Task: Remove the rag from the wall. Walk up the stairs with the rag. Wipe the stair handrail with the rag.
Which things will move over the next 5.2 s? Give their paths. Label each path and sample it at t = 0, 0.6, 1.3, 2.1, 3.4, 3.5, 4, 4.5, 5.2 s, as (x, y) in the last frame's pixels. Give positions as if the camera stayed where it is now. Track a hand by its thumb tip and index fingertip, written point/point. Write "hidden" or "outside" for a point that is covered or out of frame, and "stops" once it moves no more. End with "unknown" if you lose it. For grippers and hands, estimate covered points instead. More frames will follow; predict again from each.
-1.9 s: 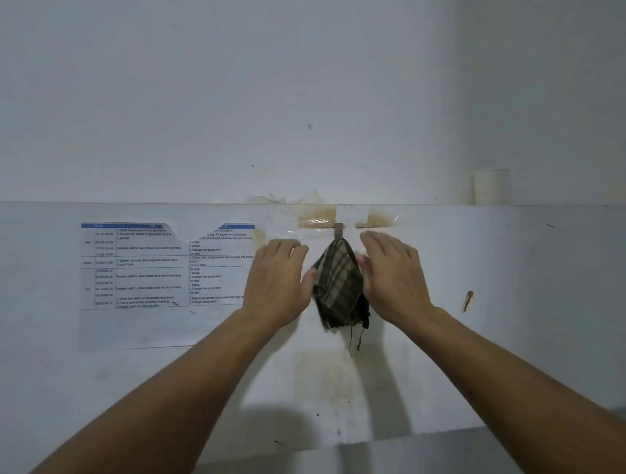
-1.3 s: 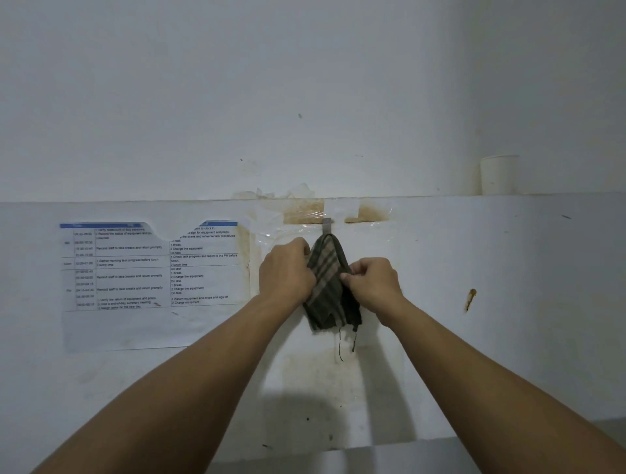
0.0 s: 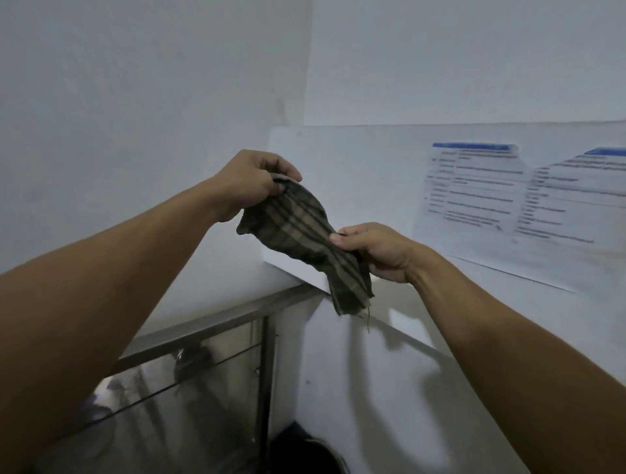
green plaid rag: (307, 237) outside hidden hidden hidden hidden hidden hidden hidden
left hand: (278, 185)/(298, 182) outside unknown
right hand: (327, 245)/(327, 253) outside outside unknown

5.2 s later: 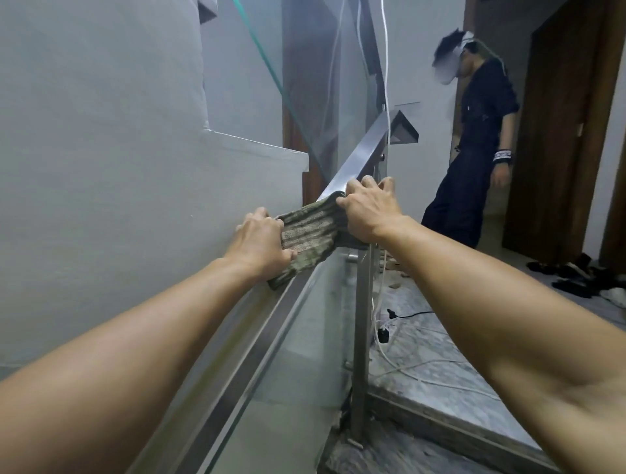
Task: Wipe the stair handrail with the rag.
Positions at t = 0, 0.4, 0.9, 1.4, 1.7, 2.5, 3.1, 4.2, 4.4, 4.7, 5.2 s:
green plaid rag: (311, 236) (320, 218) (321, 214) (293, 259) (237, 346) outside hidden hidden hidden hidden hidden
left hand: (298, 252)/(279, 237) (312, 235)/(303, 229) (320, 241)/(303, 218) (287, 296)/(269, 263) (232, 401)/(202, 354) outside unknown
right hand: (356, 210)/(344, 207) (332, 192)/(334, 186) (329, 192)/(330, 187) (300, 234)/(295, 219) (242, 310)/(248, 293) outside/(105, 471) unknown

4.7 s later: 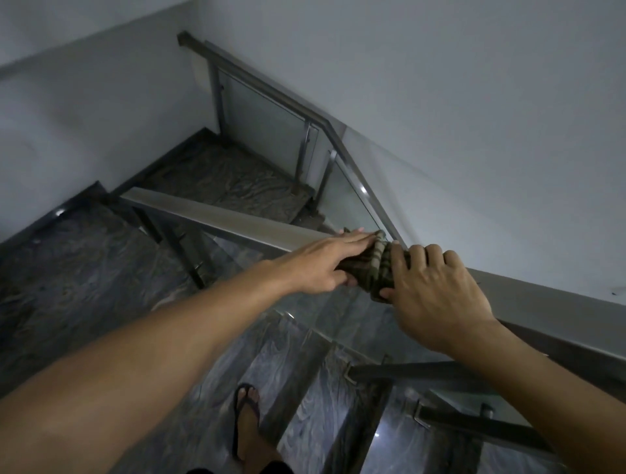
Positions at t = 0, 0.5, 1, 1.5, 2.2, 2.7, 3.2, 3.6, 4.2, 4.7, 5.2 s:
green plaid rag: (375, 267) (377, 269) (290, 245) (227, 225) (158, 206) (137, 198) (133, 196) (135, 197) (136, 198) (137, 204) (148, 218)
left hand: (355, 279)/(374, 230) (344, 273)/(362, 235) (267, 251)/(287, 222) (209, 230)/(227, 207) (150, 212)/(164, 194) (131, 205)/(142, 188) (123, 203)/(138, 188) (133, 200)/(146, 197) (137, 202)/(145, 200) (146, 205)/(146, 200) (156, 214)/(150, 217)
right hand: (385, 284)/(406, 249) (401, 294)/(415, 270) (316, 269)/(312, 236) (234, 238)/(232, 213) (160, 215)/(161, 195) (140, 210)/(139, 190) (138, 211)/(138, 189) (125, 206)/(134, 187) (123, 202)/(132, 189) (128, 205)/(132, 203) (137, 218)/(145, 222)

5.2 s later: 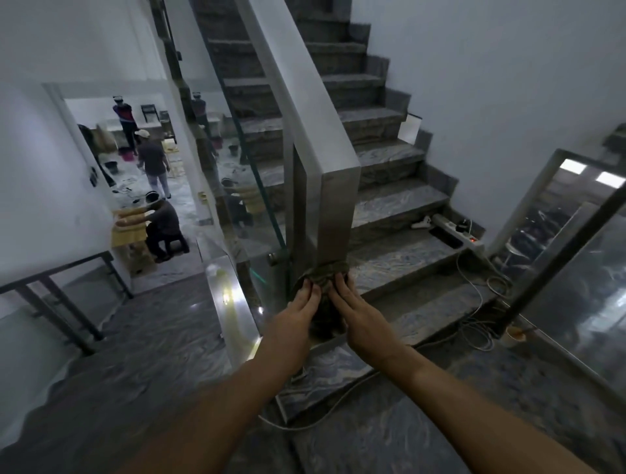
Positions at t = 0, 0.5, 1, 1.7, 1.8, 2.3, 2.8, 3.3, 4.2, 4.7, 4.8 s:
green plaid rag: (325, 298) (321, 316) (290, 334) (280, 345) (277, 340) (241, 324) (231, 295) (223, 280) (275, 350) (340, 334) (363, 332)
left hand: (305, 324)/(319, 276) (308, 351)/(312, 312) (293, 360)/(279, 325) (260, 362)/(250, 345) (265, 361)/(244, 329) (235, 319)/(237, 289) (230, 282)/(236, 259) (222, 271)/(218, 250) (264, 370)/(245, 327) (316, 355)/(325, 320) (336, 345)/(348, 312)
right hand: (350, 314)/(333, 279) (346, 340)/(328, 316) (324, 362)/(300, 340) (319, 360)/(300, 340) (319, 357)/(302, 331) (238, 364)/(243, 339) (220, 323)/(235, 303) (215, 307)/(226, 287) (313, 365)/(304, 343) (371, 332)/(360, 324) (395, 333)/(383, 325)

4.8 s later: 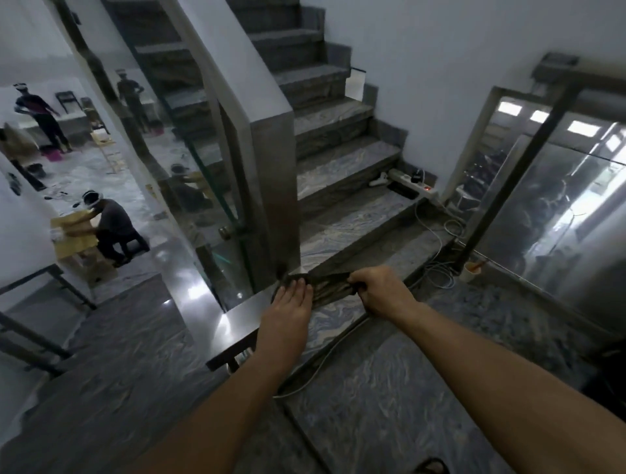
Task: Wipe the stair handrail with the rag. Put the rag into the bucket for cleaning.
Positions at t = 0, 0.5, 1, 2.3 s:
green plaid rag: (328, 288) (480, 233) outside outside
left hand: (302, 306)/(310, 272) (450, 228)/(454, 233) outside outside
right hand: (359, 283)/(347, 279) (516, 239)/(508, 237) outside outside

